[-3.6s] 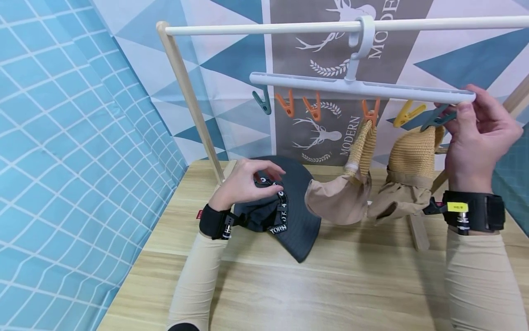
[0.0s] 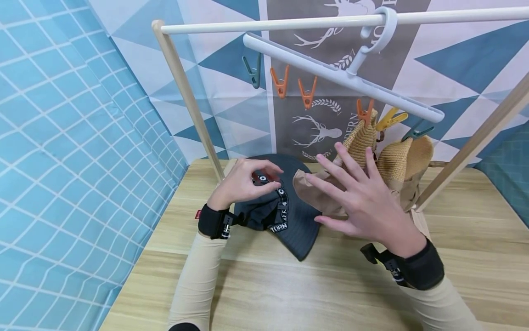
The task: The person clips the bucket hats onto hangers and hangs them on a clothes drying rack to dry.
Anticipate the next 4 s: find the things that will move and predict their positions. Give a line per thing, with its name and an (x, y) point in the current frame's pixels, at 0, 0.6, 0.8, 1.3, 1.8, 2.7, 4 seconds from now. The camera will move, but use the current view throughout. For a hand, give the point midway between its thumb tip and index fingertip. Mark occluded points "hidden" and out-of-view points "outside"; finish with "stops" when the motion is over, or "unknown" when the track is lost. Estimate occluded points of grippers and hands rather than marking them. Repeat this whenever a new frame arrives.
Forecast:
tan bucket hat with woven crown: (350, 161) (351, 156) (334, 184) (348, 184) stops
left hand: (277, 180) (277, 180) (276, 180) (274, 175) (243, 151) (241, 165) (244, 174)
right hand: (308, 197) (314, 191) (323, 191) (349, 194) stops

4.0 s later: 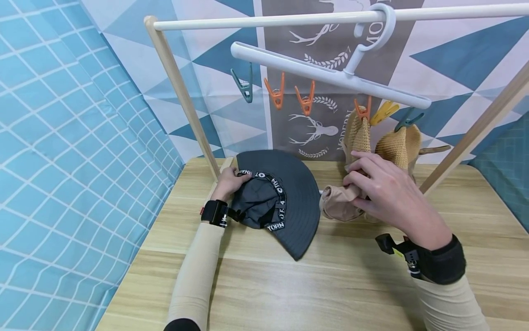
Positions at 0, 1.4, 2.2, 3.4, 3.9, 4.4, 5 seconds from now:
dark gray bucket hat with lettered band: (279, 200) (279, 202) (268, 183) (254, 171) (254, 175) (251, 180) (253, 181)
left hand: (240, 173) (244, 168) (223, 146) (197, 130) (195, 132) stops
right hand: (347, 193) (347, 193) (347, 192) (347, 193) (346, 192) (342, 189) (330, 189)

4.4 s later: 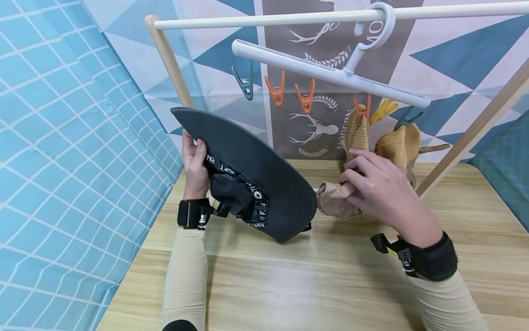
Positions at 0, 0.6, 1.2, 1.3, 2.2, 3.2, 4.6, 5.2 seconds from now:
dark gray bucket hat with lettered band: (252, 177) (254, 179) (258, 180) (260, 180) (272, 187) (286, 158) (307, 179) (320, 164)
tan bucket hat with woven crown: (342, 183) (338, 183) (359, 131) stops
left hand: (194, 131) (198, 133) (201, 134) (203, 135) (222, 141) (227, 139) (251, 155) (228, 135)
right hand: (342, 187) (330, 187) (341, 174) (340, 175) (319, 199) (339, 184) (345, 192) (364, 178)

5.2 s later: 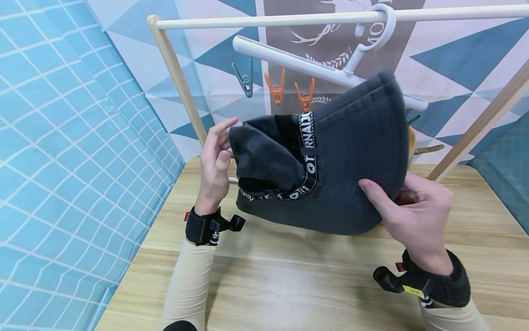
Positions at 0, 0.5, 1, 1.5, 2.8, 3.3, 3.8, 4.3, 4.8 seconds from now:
dark gray bucket hat with lettered band: (321, 164) (331, 154) (330, 154) (323, 179) (332, 173) (308, 171) (267, 167) (245, 160) (246, 153)
left hand: (229, 134) (245, 148) (242, 142) (243, 154) (250, 157) (228, 153) (199, 146) (178, 148) (180, 147)
right hand: (365, 179) (376, 171) (375, 176) (391, 162) (401, 159) (385, 183) unknown

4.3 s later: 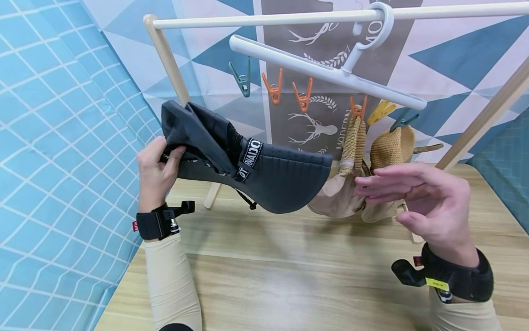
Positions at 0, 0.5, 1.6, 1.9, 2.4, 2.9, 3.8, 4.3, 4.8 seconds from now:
dark gray bucket hat with lettered band: (243, 160) (244, 153) (255, 142) (257, 143) (263, 146) (264, 146) (263, 149) (257, 151) (256, 150)
tan bucket hat with woven crown: (345, 179) (345, 179) (345, 179) (345, 179) (345, 179) (345, 179) (342, 181) (336, 183) (327, 182)
tan bucket hat with woven crown: (391, 156) (391, 156) (391, 156) (391, 156) (391, 156) (391, 156) (387, 180) (393, 182) (387, 195)
left hand: (175, 149) (177, 147) (202, 147) (205, 146) (209, 148) (212, 150) stops
right hand: (380, 190) (372, 193) (375, 184) (393, 162) (423, 110) (421, 101) (427, 99) (459, 93) (461, 105)

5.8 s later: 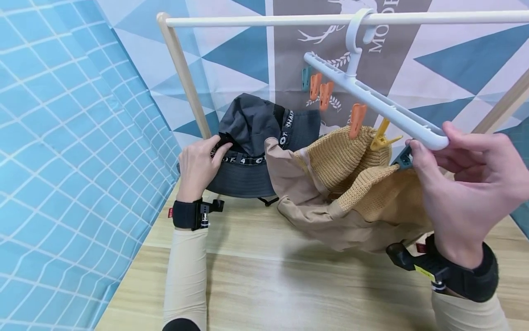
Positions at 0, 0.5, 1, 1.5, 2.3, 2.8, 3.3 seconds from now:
dark gray bucket hat with lettered band: hidden (251, 146) (248, 145) (250, 145) (252, 135) (262, 127) (267, 131)
pale blue hanger with colored clips: hidden (359, 86) (348, 82) (343, 78) stops
tan bucket hat with woven crown: hidden (323, 172) (314, 169) (314, 167) stops
tan bucket hat with woven crown: hidden (377, 213) (363, 206) (368, 208) stops

